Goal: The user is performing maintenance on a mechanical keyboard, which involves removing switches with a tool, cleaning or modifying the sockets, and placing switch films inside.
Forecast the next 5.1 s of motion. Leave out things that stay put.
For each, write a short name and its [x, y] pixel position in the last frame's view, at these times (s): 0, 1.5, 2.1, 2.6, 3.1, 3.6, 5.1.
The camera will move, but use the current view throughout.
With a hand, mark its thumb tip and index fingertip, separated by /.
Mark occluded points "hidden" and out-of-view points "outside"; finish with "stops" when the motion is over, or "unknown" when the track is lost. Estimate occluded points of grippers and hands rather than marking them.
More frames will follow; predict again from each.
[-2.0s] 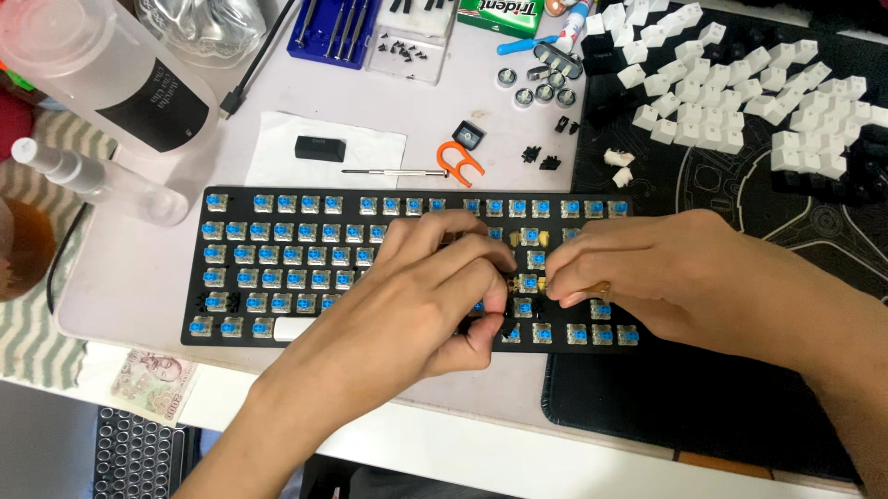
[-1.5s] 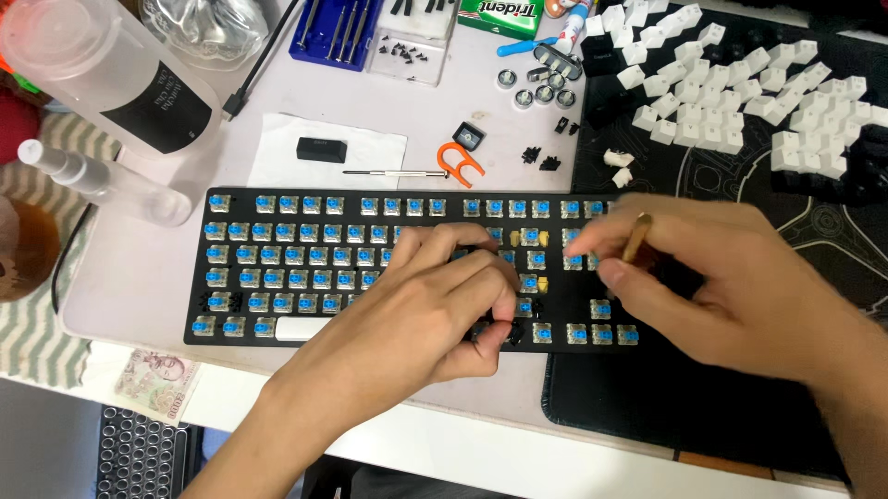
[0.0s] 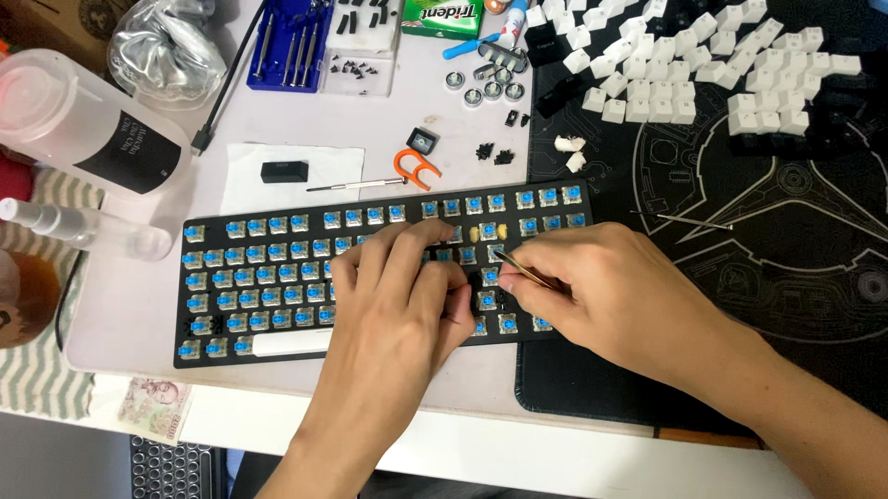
left hand: [465, 286]/[451, 287] [469, 292]/[472, 285] [472, 289]/[465, 281] [473, 292]/[476, 288] [470, 304]/[478, 293] [473, 296]/[470, 294] [473, 287]/[475, 295]
right hand: [509, 278]/[567, 298] [506, 285]/[563, 303] [509, 288]/[535, 299] [508, 282]/[533, 295] [510, 281]/[515, 288] stops

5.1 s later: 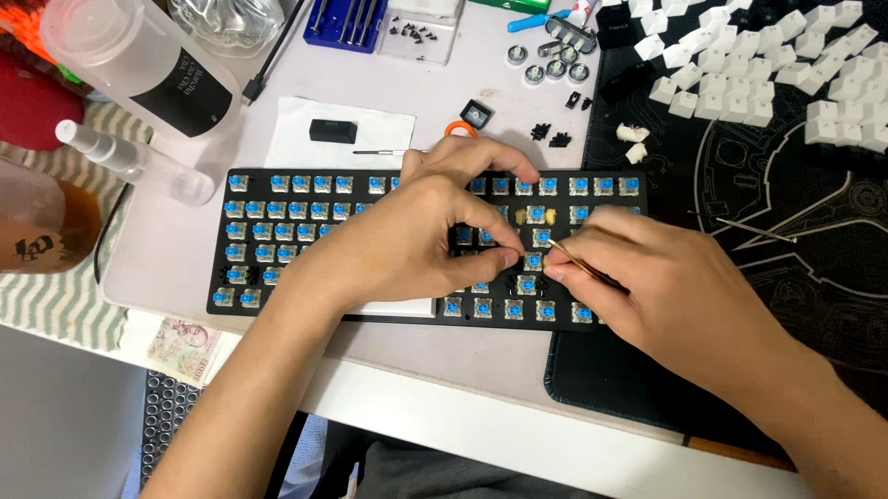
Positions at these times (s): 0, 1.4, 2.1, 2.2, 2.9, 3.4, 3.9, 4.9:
left hand: [519, 267]/[520, 275] [517, 277]/[518, 274] [524, 267]/[528, 266] [521, 264]/[520, 270] [510, 289]/[510, 285] [517, 284]/[520, 278] [529, 277]/[519, 277] [528, 271]/[516, 280]
right hand: [558, 271]/[563, 272] [556, 257]/[564, 277] [552, 255]/[572, 281] [554, 257]/[573, 283] [556, 268]/[569, 276] [557, 263]/[576, 279] [555, 274]/[575, 294] [565, 277]/[611, 307]

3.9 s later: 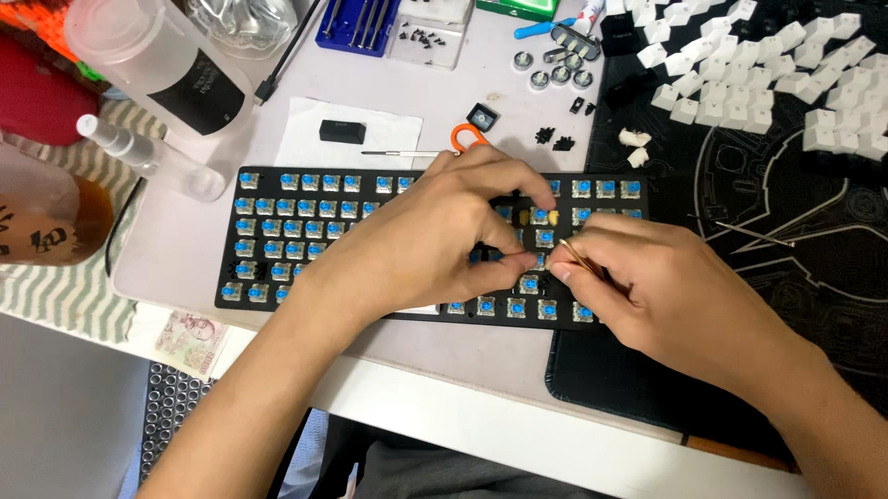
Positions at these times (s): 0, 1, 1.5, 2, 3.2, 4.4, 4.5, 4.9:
gold precision screwdriver: [586, 263] [597, 265] [629, 230] [608, 257] [598, 271] [585, 274] stops
silver precision screwdriver: [756, 234] [756, 234] [756, 234] [756, 234] [756, 234] [762, 221] [752, 238] [589, 250]
right hand: [560, 274]/[578, 293] [570, 277]/[614, 307] [619, 244]/[608, 226] [610, 257]/[603, 250] [613, 279]/[604, 264] [766, 229]/[764, 211] [745, 243]/[741, 226] [597, 245]/[588, 241]

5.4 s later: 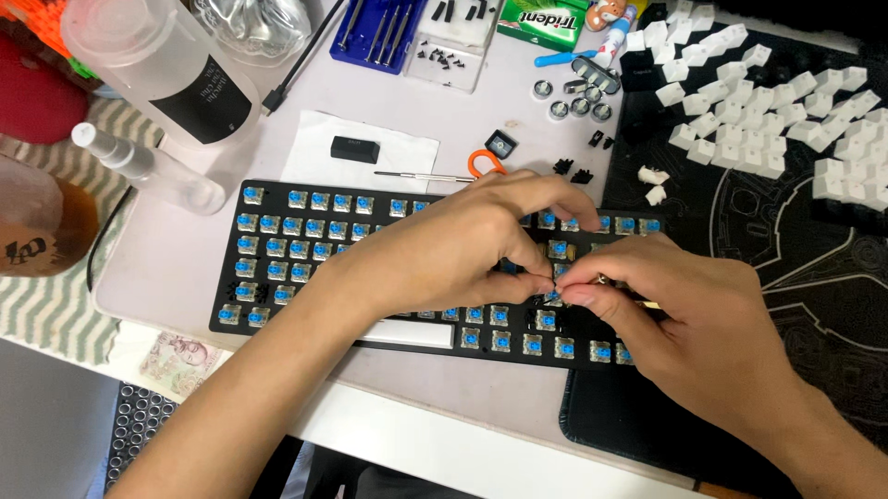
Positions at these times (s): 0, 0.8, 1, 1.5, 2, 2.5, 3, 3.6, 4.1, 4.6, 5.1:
silver precision screwdriver: [592, 280] [577, 278] [576, 279] [579, 283] [574, 278] [570, 272] [569, 315] [561, 290] [567, 297] stops
left hand: [552, 301]/[561, 303] [551, 297]/[541, 305] [552, 299]/[547, 307] [557, 303]/[549, 306] [553, 306]/[549, 307] [544, 304]/[557, 300] [545, 287]/[524, 300] [573, 308]/[522, 305] [558, 293]/[552, 302] [544, 303]/[507, 317] [573, 309]/[533, 307]
right hand: [574, 292]/[564, 283] [569, 286]/[554, 285] [569, 288]/[552, 286] [570, 288]/[555, 292] [563, 288]/[546, 286] [552, 284]/[543, 286] [573, 320]/[554, 304] [565, 295]/[543, 297] [572, 300]/[552, 299] [581, 296]/[557, 292] [565, 300]/[561, 309]

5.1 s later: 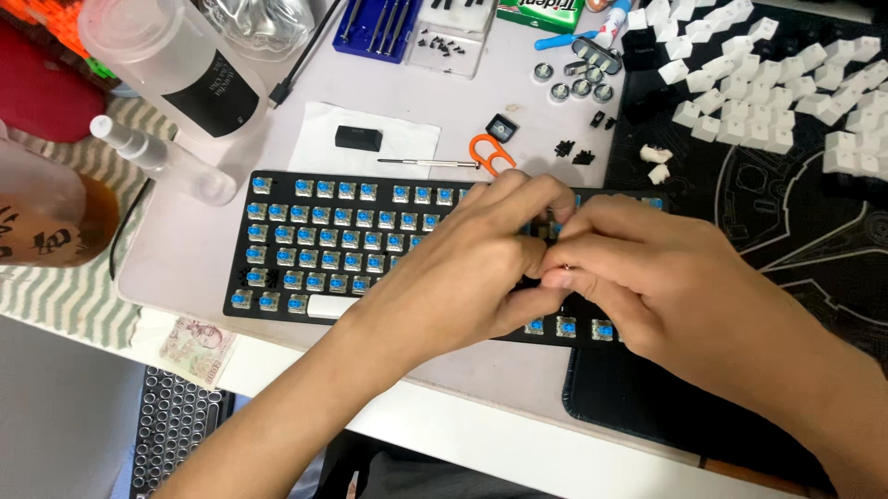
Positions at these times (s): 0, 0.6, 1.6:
silver precision screwdriver: [565, 268] [559, 277] [542, 272]
left hand: [573, 286]/[533, 286] [574, 295]/[529, 299] [577, 287]/[521, 306]
right hand: [563, 276]/[561, 287] [556, 281]/[587, 264] [628, 248]/[606, 270]

